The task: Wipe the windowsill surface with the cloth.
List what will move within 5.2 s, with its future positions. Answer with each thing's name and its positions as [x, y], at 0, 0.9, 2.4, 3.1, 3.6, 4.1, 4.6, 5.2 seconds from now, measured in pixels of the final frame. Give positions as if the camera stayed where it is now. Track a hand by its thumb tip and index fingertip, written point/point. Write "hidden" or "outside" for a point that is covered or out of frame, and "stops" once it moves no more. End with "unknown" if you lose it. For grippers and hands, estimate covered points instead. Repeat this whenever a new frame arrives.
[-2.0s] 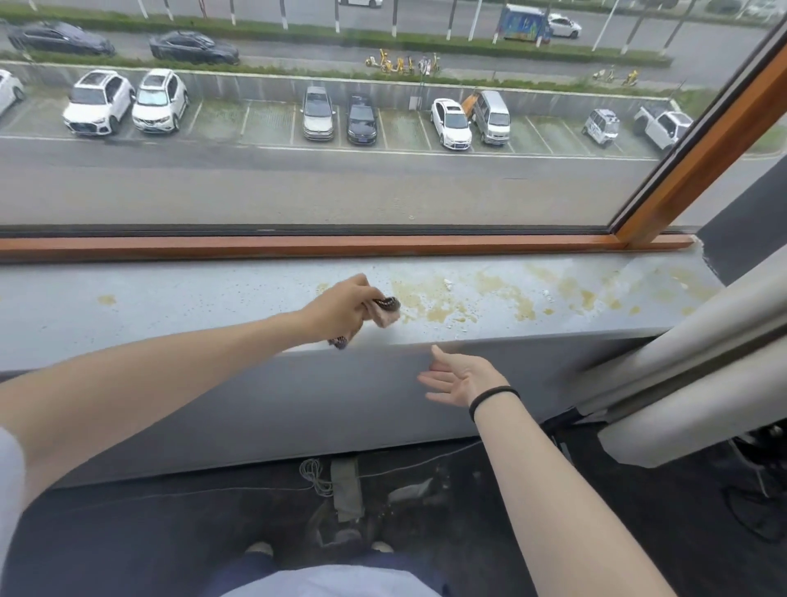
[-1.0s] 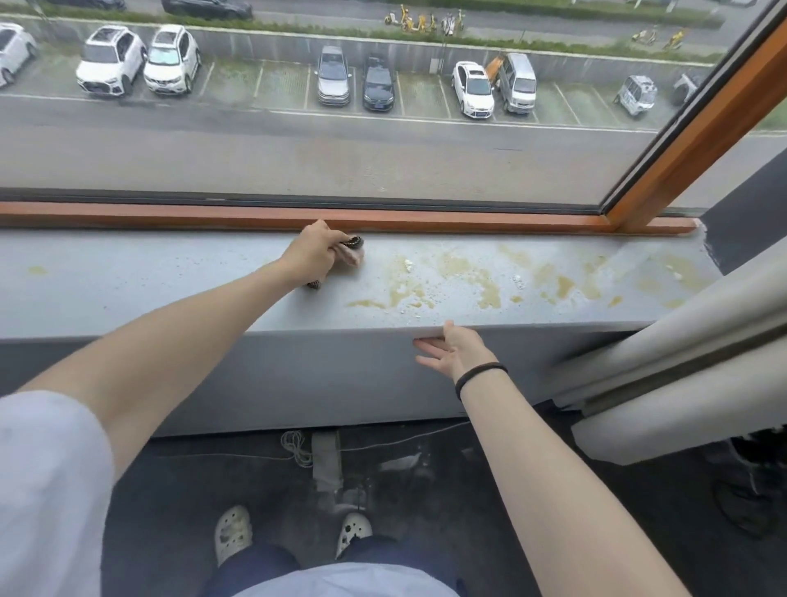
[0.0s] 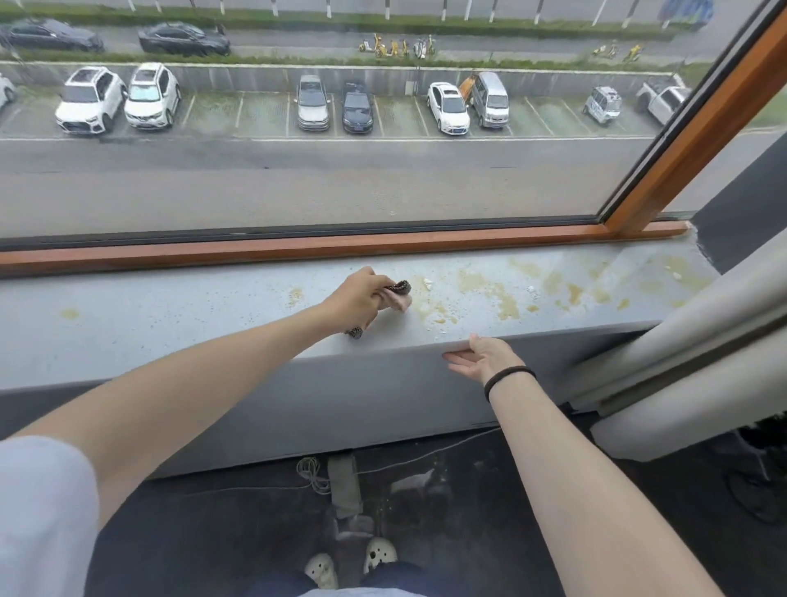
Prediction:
pinkish-tan cloth with checkered trim: [391, 299] [439, 286] [465, 302] [483, 269] [492, 277] [491, 308] [499, 309] [521, 304]
left hand: [374, 291]/[391, 301] [413, 283]/[432, 280] [442, 294]/[461, 303] [469, 266]/[486, 252] [488, 278]/[496, 269] [476, 306]/[493, 297] [486, 307]/[499, 304] [521, 285]/[526, 295]
right hand: [472, 344]/[471, 346] [466, 341]/[459, 353] [502, 329]/[495, 339] [497, 332]/[492, 339] [560, 327]/[551, 340] [570, 326]/[560, 333] [567, 327]/[560, 332] [597, 324]/[590, 332]

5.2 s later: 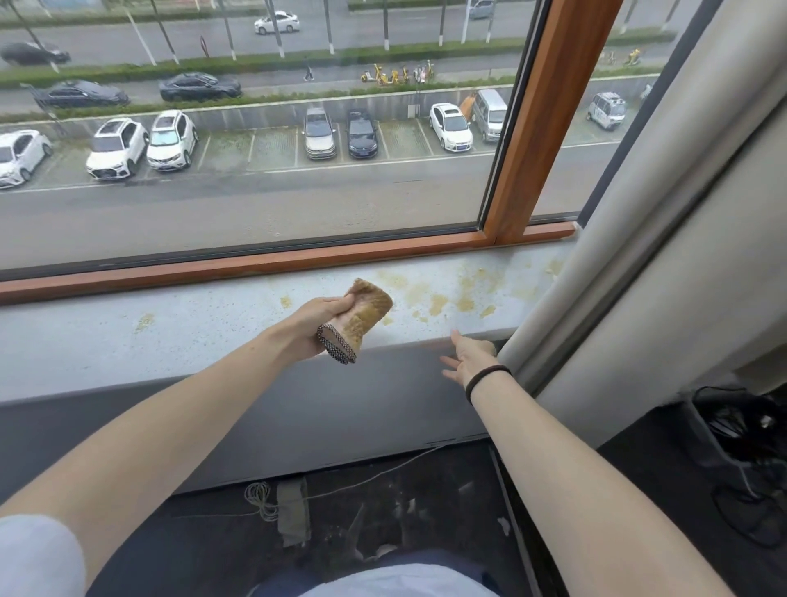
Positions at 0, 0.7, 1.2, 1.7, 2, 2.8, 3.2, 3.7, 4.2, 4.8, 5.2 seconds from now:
pinkish-tan cloth with checkered trim: [355, 320] [369, 249] [389, 270] [391, 261] [414, 323] [414, 342] [420, 281] [436, 263] [448, 290] [467, 328] [450, 261]
left hand: [353, 301]/[361, 310] [378, 244]/[366, 258] [381, 278]/[395, 270] [378, 266]/[391, 265] [397, 321]/[414, 314] [388, 347]/[411, 340] [413, 275]/[418, 271] [415, 271]/[438, 261] [429, 307]/[452, 299] [439, 332]/[462, 323] [424, 276]/[445, 262]
right hand: [448, 336]/[454, 344] [459, 330]/[451, 339] [456, 333]/[451, 339] [457, 331]/[453, 337] [457, 331]/[453, 338] [454, 332]/[451, 344] [521, 315]/[513, 336] [513, 327]/[508, 330] [513, 325]/[507, 327] [512, 326]/[512, 328] [539, 317]/[536, 331]

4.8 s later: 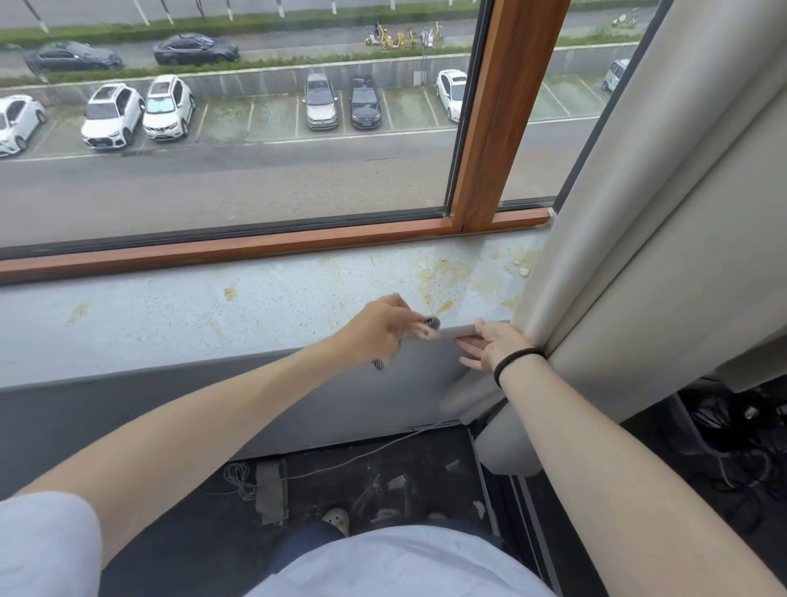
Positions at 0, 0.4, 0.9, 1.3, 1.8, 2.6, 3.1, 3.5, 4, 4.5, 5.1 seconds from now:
pinkish-tan cloth with checkered trim: [422, 329] [410, 253] [454, 283] [449, 287] [450, 293] [483, 261] [501, 304] [495, 260] [526, 225] [531, 252] [552, 314]
left hand: [390, 332]/[417, 323] [382, 269]/[405, 254] [443, 289]/[452, 282] [437, 288]/[444, 283] [430, 289]/[446, 282] [466, 263]/[488, 246] [478, 312]/[503, 304] [478, 253]/[492, 252] [509, 228]/[521, 214] [513, 258]/[518, 259] [519, 314]/[543, 323]
right hand: [473, 326]/[471, 328] [501, 317]/[500, 330] [506, 325]/[508, 326] [503, 325]/[508, 324] [518, 311]/[520, 323] [545, 319]/[542, 319] [545, 318]/[545, 318] [580, 305]/[562, 322] [582, 315]/[576, 311] [583, 310]/[578, 318] [578, 314]/[577, 325]

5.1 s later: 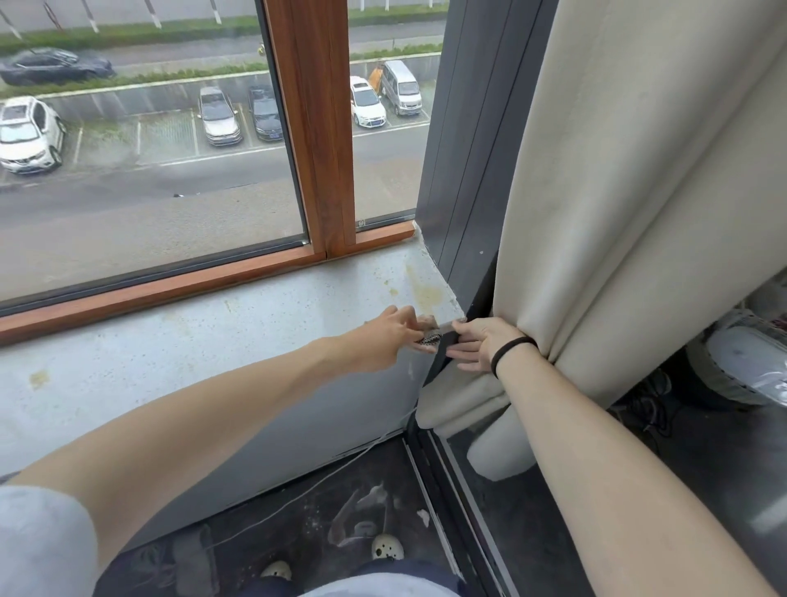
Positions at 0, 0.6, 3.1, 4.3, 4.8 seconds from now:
pinkish-tan cloth with checkered trim: [422, 332] [415, 274] [246, 423] hidden hidden
left hand: [390, 338]/[415, 343] [391, 276]/[414, 268] [239, 420]/[252, 386] unknown
right hand: [447, 327]/[452, 336] [494, 316]/[493, 341] [383, 391]/[383, 385] unknown

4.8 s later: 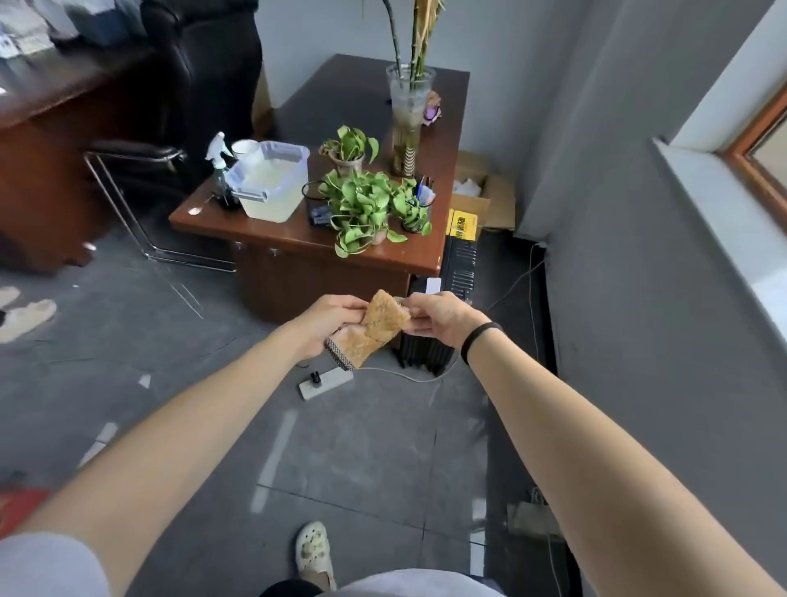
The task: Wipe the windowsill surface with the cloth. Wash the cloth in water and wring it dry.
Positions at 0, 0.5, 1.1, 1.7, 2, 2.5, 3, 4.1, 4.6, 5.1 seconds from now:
pinkish-tan cloth with checkered trim: [369, 329] [262, 243] [262, 160] [270, 139] [270, 141] [278, 149] [272, 140] [281, 171] [281, 173] [286, 176]
left hand: [365, 319]/[376, 311] [255, 233]/[263, 225] [254, 154]/[263, 156] [263, 132]/[268, 131] [268, 129]/[270, 132] [252, 136]/[261, 135] [256, 126]/[284, 125] [284, 165]/[273, 149] [281, 164]/[281, 173] [282, 163]/[285, 166]
right hand: [401, 307]/[399, 308] [293, 223]/[291, 222] [283, 144]/[282, 138] [291, 126]/[284, 120] [296, 137]/[290, 132] [301, 147]/[314, 141] [280, 118]/[278, 107] [292, 146]/[296, 154] [296, 155]/[292, 156] [284, 180]/[280, 174]

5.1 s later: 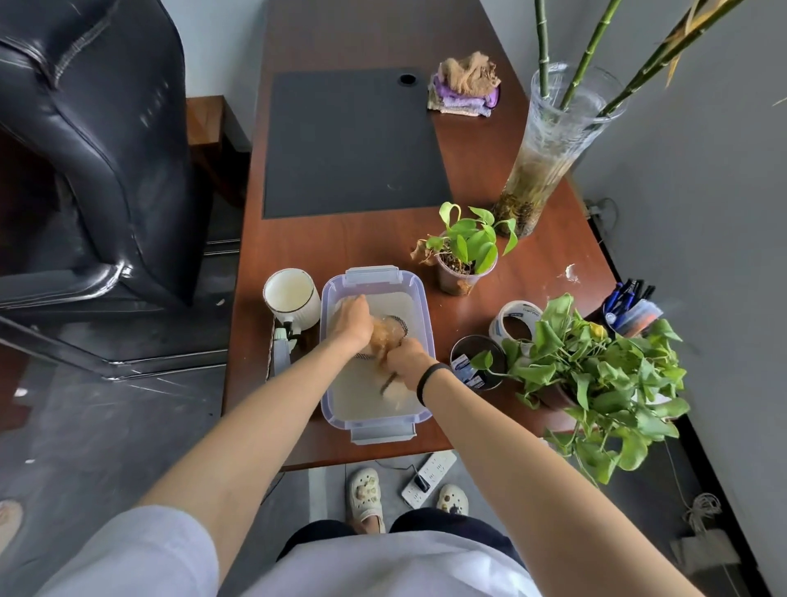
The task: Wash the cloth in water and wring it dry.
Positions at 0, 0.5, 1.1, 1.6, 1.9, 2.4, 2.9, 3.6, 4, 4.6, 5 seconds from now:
pinkish-tan cloth with checkered trim: [386, 345] [384, 355] [367, 346] [380, 358] [376, 355] [373, 362] [369, 371] [380, 350] [371, 350] stops
left hand: [362, 316]/[362, 312] [358, 322]/[365, 327] [391, 319]/[392, 339] [364, 315]/[358, 301] [360, 317]/[361, 323] [392, 322]/[380, 337] [392, 304]/[391, 328] [381, 311]/[367, 325] [383, 333]/[373, 326] [378, 324]/[379, 319] [382, 314]/[380, 315]
right hand: [389, 359]/[386, 359] [395, 371]/[399, 367] [398, 341]/[387, 335] [387, 359]/[383, 354] [431, 376]/[426, 386] [398, 340]/[382, 344] [388, 325]/[365, 328] [405, 343]/[395, 357] [385, 342]/[385, 355] [375, 337]/[387, 352] [374, 323]/[380, 346]

